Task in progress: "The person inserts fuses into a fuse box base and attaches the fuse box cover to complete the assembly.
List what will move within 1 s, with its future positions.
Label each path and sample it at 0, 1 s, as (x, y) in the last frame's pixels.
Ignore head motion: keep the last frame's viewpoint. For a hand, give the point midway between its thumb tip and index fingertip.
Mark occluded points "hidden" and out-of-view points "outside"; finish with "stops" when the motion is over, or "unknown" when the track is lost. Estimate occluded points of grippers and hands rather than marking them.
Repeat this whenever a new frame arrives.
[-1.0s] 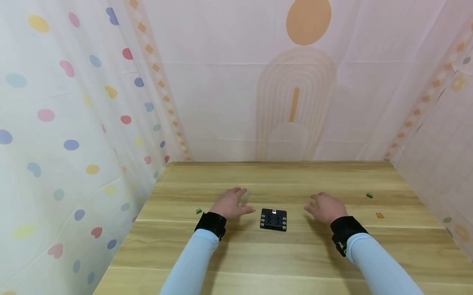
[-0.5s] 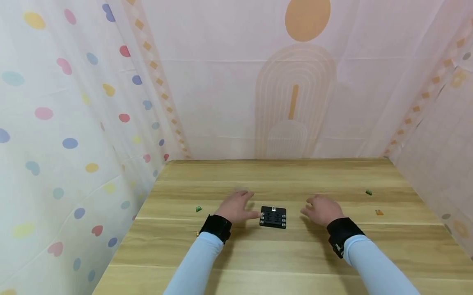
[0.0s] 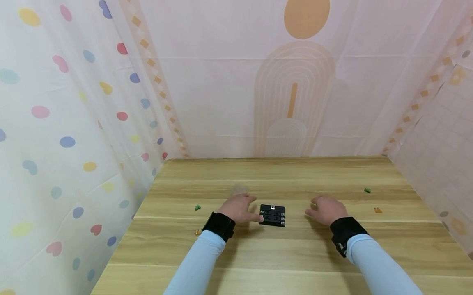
left hand: (249, 207) (245, 217)
right hand: (297, 207) (314, 205)

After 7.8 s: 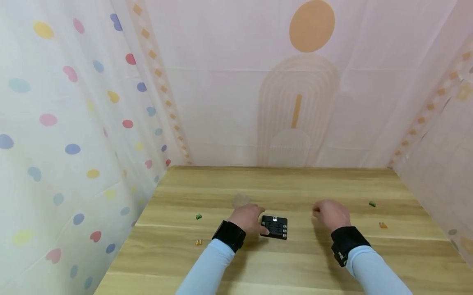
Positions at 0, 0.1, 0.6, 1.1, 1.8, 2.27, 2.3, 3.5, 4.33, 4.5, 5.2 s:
left hand: (255, 221) (255, 220) (259, 223) (260, 229) stops
right hand: (302, 212) (300, 211) (294, 212) (286, 214) (277, 217) (271, 220) stops

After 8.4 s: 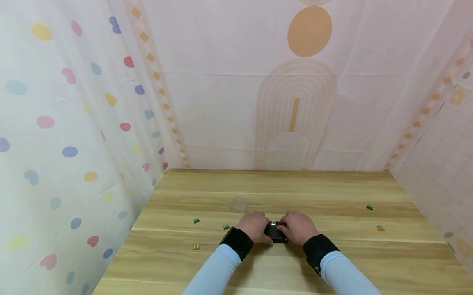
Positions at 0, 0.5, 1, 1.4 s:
right hand: (268, 227) (277, 223) (297, 220) unknown

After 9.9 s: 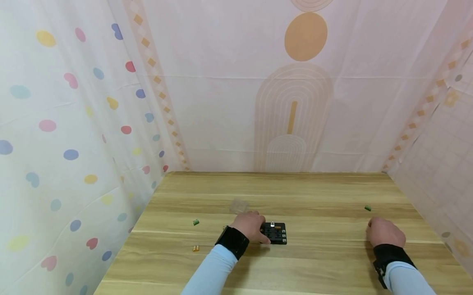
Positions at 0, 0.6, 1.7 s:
orange blade fuse: (369, 224) (357, 220) (333, 218)
right hand: (358, 227) (345, 223) (322, 218)

